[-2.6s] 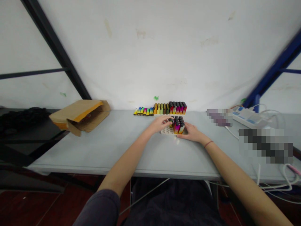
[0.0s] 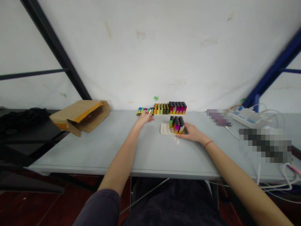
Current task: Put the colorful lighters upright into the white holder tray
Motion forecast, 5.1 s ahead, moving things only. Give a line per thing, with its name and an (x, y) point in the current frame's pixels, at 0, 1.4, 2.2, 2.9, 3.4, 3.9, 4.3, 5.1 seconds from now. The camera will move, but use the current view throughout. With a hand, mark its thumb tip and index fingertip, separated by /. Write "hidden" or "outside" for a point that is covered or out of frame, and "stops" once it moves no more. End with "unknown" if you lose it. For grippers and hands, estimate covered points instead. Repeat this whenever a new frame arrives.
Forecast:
orange and yellow lighter: (150, 112) (155, 120) (154, 119) (160, 113) (171, 123) (171, 124) (167, 121) (167, 121)
left hand: (153, 116)/(150, 113) (156, 112)/(157, 117) (154, 113)/(155, 117) (164, 111)/(163, 113) (174, 126)/(175, 122) (171, 122)/(170, 120) (140, 114)/(142, 111) (141, 113)/(141, 112)

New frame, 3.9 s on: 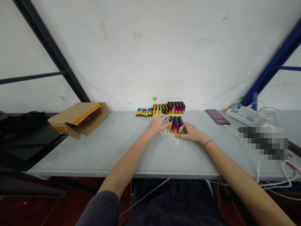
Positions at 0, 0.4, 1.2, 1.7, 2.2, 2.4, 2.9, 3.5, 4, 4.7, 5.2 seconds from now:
blue and yellow lighter: (138, 112) (138, 112) (138, 112) (137, 113) (141, 111) (151, 115) (151, 117) (150, 120) (149, 121) (148, 121) (150, 116)
left hand: (170, 122)/(169, 120) (139, 115)/(141, 112) (140, 114)/(140, 113) (138, 111)/(137, 116) (143, 112)/(143, 110) (154, 115)/(153, 115) (150, 111)/(152, 116) (150, 113)/(151, 121) (149, 114)/(150, 121) (148, 113)/(148, 121) (153, 114)/(152, 116)

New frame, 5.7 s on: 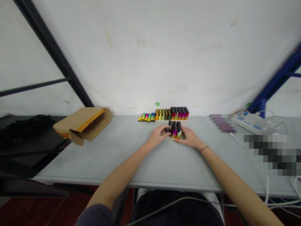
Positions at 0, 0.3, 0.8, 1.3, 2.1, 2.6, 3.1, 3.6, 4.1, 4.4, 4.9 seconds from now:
white and yellow lighter: (140, 117) (140, 117) (140, 117) (140, 117) (139, 119) (141, 119) (151, 125) (150, 125) (151, 125) (158, 127) (168, 131)
left hand: (170, 134)/(170, 128) (170, 133)/(168, 129) (167, 131)/(170, 126) (169, 132)/(171, 127) (140, 122)/(140, 122) (144, 120)/(142, 119) (146, 115)/(152, 124) (148, 121)/(150, 127) (148, 120)/(151, 126) (156, 120)/(160, 126) (169, 132)/(170, 131)

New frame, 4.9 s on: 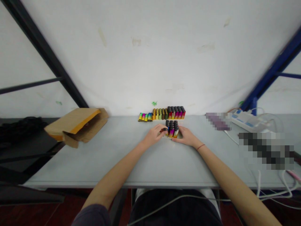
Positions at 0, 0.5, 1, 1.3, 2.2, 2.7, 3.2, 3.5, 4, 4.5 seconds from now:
white and yellow lighter: (165, 131) (168, 133) (172, 134) stops
red and yellow lighter: hidden hidden hidden hidden (140, 118) (132, 120) (131, 125) (140, 128) hidden hidden
green and yellow lighter: (141, 117) (141, 117) (141, 117) (141, 117) (138, 119) (137, 120) (136, 125) (145, 128) stops
magenta and yellow lighter: (143, 117) (143, 117) (143, 117) (143, 117) (143, 117) (140, 119) (139, 126) (147, 128) (151, 127) (151, 128)
light blue and yellow lighter: hidden hidden hidden hidden hidden (143, 117) (142, 125) (151, 128) (154, 126) (154, 126)
left hand: (166, 132)/(167, 130) (167, 132)/(167, 130) (153, 123)/(154, 118) (145, 123)/(142, 116) (145, 124)/(143, 117) (144, 123)/(143, 118) (143, 130)/(143, 128) (151, 135)/(152, 130) (156, 128)/(152, 123) (150, 131)/(149, 127)
right hand: (172, 139)/(173, 129) (174, 140)/(173, 129) (177, 141)/(177, 131) stops

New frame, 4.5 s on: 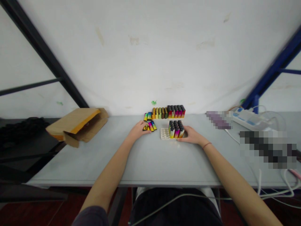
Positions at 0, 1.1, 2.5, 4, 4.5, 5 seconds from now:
red and yellow lighter: hidden (140, 123) (143, 126) (167, 125) stops
left hand: (150, 131)/(149, 126) (139, 125)/(140, 123) (141, 120)/(144, 127) (168, 127)/(169, 121) (147, 126)/(146, 129) (146, 130)/(145, 128)

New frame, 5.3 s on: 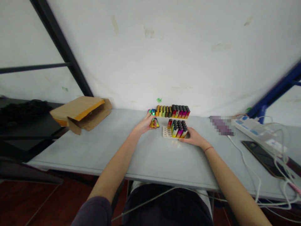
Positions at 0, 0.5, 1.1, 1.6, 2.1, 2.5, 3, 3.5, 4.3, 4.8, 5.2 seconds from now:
green and yellow lighter: (153, 117) (154, 119) (153, 119) (155, 120) (157, 119) (166, 125) (169, 126) stops
magenta and yellow lighter: (153, 124) (153, 124) (153, 124) (153, 124) (153, 124) (153, 124) (153, 124) (153, 124) (152, 122) (157, 120) (159, 122)
left hand: (157, 116)/(155, 117) (151, 111)/(154, 120) (150, 114)/(153, 121) (152, 115)/(155, 121) (154, 111)/(158, 117) (167, 121)/(169, 120) (169, 125)/(170, 123) (166, 123)/(169, 122) (153, 122)/(152, 126) (160, 116)/(159, 119) (158, 114)/(160, 122)

